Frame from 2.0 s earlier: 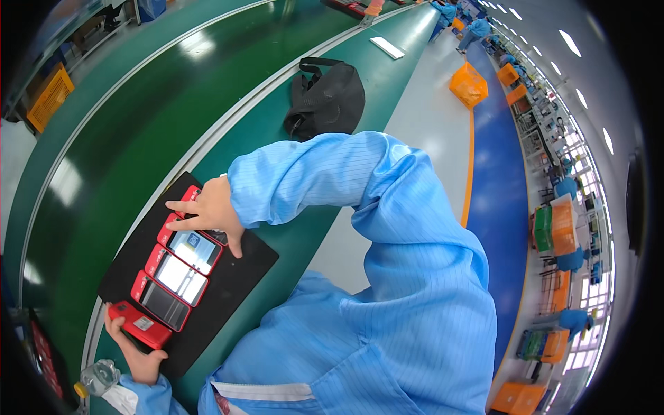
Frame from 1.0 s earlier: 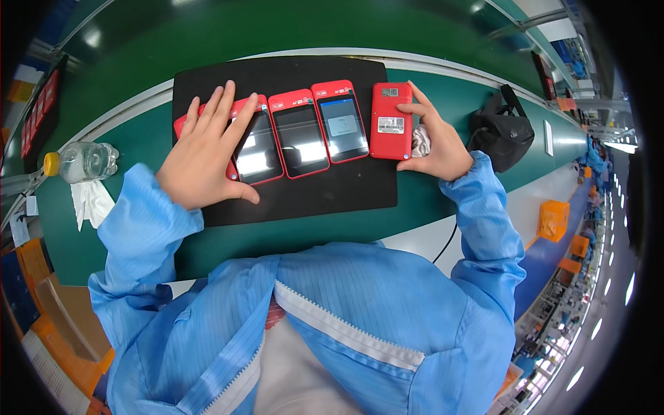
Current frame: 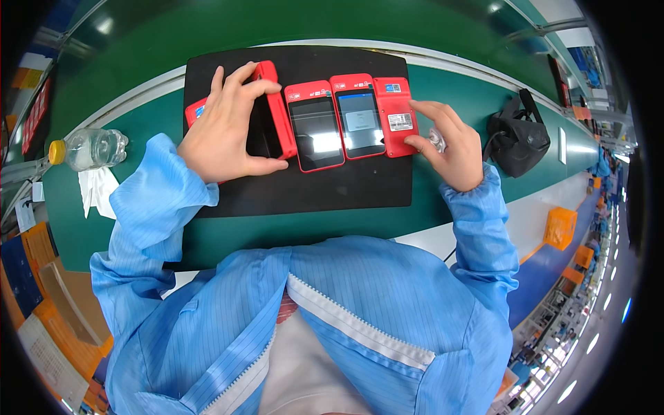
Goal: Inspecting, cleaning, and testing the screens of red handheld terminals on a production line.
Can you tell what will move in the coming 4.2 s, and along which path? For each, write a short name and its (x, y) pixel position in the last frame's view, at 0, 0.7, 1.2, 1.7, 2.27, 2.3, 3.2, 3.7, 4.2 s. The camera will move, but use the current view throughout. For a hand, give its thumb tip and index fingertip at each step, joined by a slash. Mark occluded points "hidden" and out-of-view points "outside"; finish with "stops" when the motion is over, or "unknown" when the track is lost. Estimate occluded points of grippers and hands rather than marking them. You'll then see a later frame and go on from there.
red handheld terminal: (197, 114) (197, 114) (197, 114) (197, 114) (212, 129) (210, 127) (210, 141) stops
red handheld terminal: (273, 112) (272, 118) (269, 134) (260, 133) stops
red handheld terminal: (396, 116) (395, 117) (411, 111) (414, 111) (403, 112) (402, 111) (420, 111) (423, 109) (409, 109)
crumpled white wipe: (437, 139) (408, 157) (423, 175) (435, 173) (428, 172) (428, 173) (441, 173) (445, 170) (433, 171)
left hand: (267, 158)/(273, 84) (271, 157)/(284, 66) (263, 170)/(286, 83) (230, 207)/(206, 98) (226, 179)/(221, 97) (230, 178)/(216, 98) (228, 204)/(190, 111) (228, 202)/(192, 110) (220, 205)/(186, 115)
right hand: (408, 141)/(415, 103) (381, 170)/(414, 101) (430, 136)/(427, 111) (435, 131)/(426, 115) (426, 141)/(418, 114) (425, 142)/(418, 114) (443, 136)/(433, 120) (446, 136)/(437, 119) (431, 136)/(421, 115)

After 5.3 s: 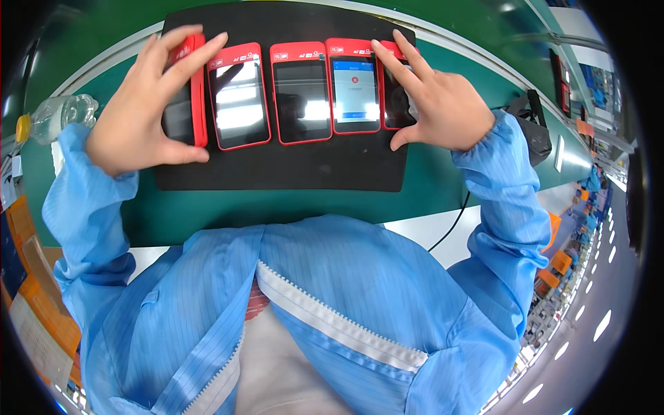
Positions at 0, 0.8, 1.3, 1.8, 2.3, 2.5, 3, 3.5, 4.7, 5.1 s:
red handheld terminal: (188, 91) (169, 112) (186, 102) stops
red handheld terminal: (239, 96) (239, 96) (250, 79) (237, 98) stops
red handheld terminal: (301, 92) (301, 92) (301, 92) (301, 92) (301, 92) (301, 92) (317, 86) (305, 88) stops
red handheld terminal: (397, 87) (414, 96) (399, 98) stops
crumpled white wipe: hidden (442, 131) (436, 140) (439, 96) (432, 93) (434, 93) (431, 93) (430, 92) (443, 84) (449, 87)
left hand: (189, 149)/(223, 42) (200, 180)/(167, 60) (248, 134)/(280, 51) (207, 157)/(198, 64) (195, 116)/(183, 33) (280, 154)/(295, 30) (304, 131)/(357, 64) (250, 136)/(258, 42) (177, 61)/(193, 39) (178, 59)/(195, 39)
right hand: (400, 137)/(377, 46) (414, 148)/(434, 77) (420, 119)/(435, 83) (424, 73)/(421, 58) (422, 72)/(417, 59) (422, 74)/(419, 61) (422, 71)/(414, 58) (448, 70)/(441, 55) (461, 74)/(460, 57) (462, 74)/(460, 56)

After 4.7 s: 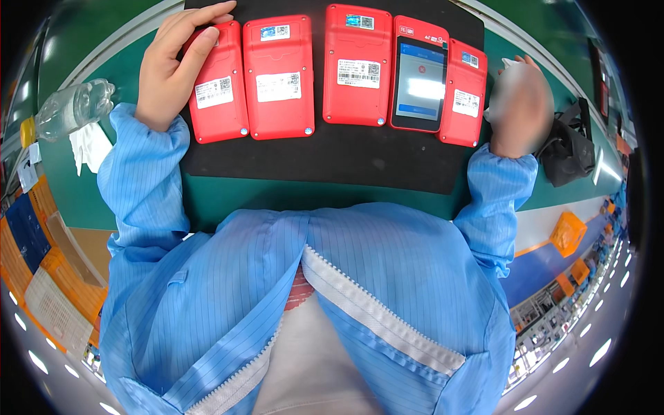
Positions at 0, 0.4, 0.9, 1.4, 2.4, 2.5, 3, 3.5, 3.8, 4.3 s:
red handheld terminal: (419, 76) (419, 76) (419, 76) (419, 76) (419, 76) (419, 76) (419, 76) (411, 95) (412, 92) (417, 85)
crumpled white wipe: (505, 83) (511, 86) (508, 81) (511, 86) (506, 85) (512, 88) (502, 89) (485, 113) stops
right hand: (525, 76)/(525, 57) (525, 76)/(525, 56) (525, 76)/(524, 57) (526, 77)/(524, 57) (528, 77)/(525, 60) (527, 77)/(524, 61) (500, 80)/(500, 58) (419, 160)/(463, 81) (418, 153)/(464, 80) (419, 145)/(467, 77)

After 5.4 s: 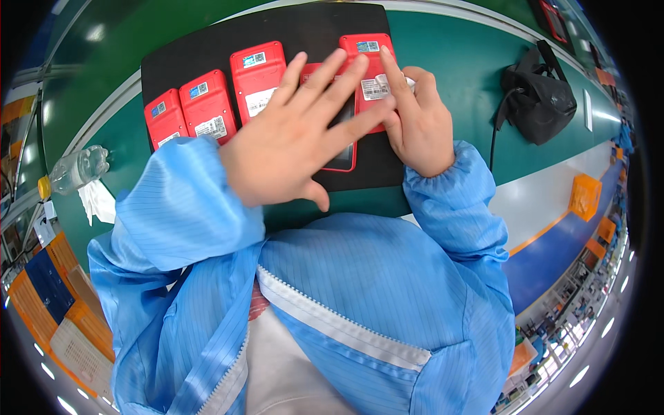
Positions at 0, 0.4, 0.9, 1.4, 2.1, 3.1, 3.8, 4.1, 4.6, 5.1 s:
red handheld terminal: (166, 120) (166, 120) (166, 120) (166, 120) (166, 120) (166, 120) (156, 143) (157, 144) (156, 143) (177, 144)
red handheld terminal: (209, 109) (209, 109) (209, 109) (209, 109) (209, 109) (209, 109) (208, 125) (212, 127) (213, 125) (225, 125)
red handheld terminal: (259, 83) (259, 83) (259, 83) (259, 83) (259, 83) (259, 83) (262, 97) (266, 100) (271, 98) (260, 99)
red handheld terminal: (330, 118) (330, 112) (344, 79) (344, 83) (324, 83) (324, 83) (331, 84) (338, 90) (343, 89) (322, 88)
red handheld terminal: (371, 81) (371, 81) (371, 81) (371, 81) (371, 81) (371, 81) (380, 85) (386, 93) (390, 93) (341, 87)
crumpled white wipe: (409, 82) (413, 85) (423, 83) (416, 80) hidden (416, 107) (439, 101) (436, 116) (443, 118) (443, 117)
left hand: (319, 202)/(382, 101) (326, 156)/(362, 72) (340, 127)/(350, 42) (347, 139)/(379, 35) (302, 139)/(309, 47) (116, 137)/(134, 111) (135, 130)/(140, 105) stops
right hand: (370, 110)/(381, 54) (429, 76)/(411, 49) (435, 74)/(422, 48) (421, 75)/(411, 52) (405, 78)/(400, 59) (413, 76)/(410, 63) (432, 59)/(415, 53) (426, 64)/(416, 57) (433, 68)/(424, 56) unknown

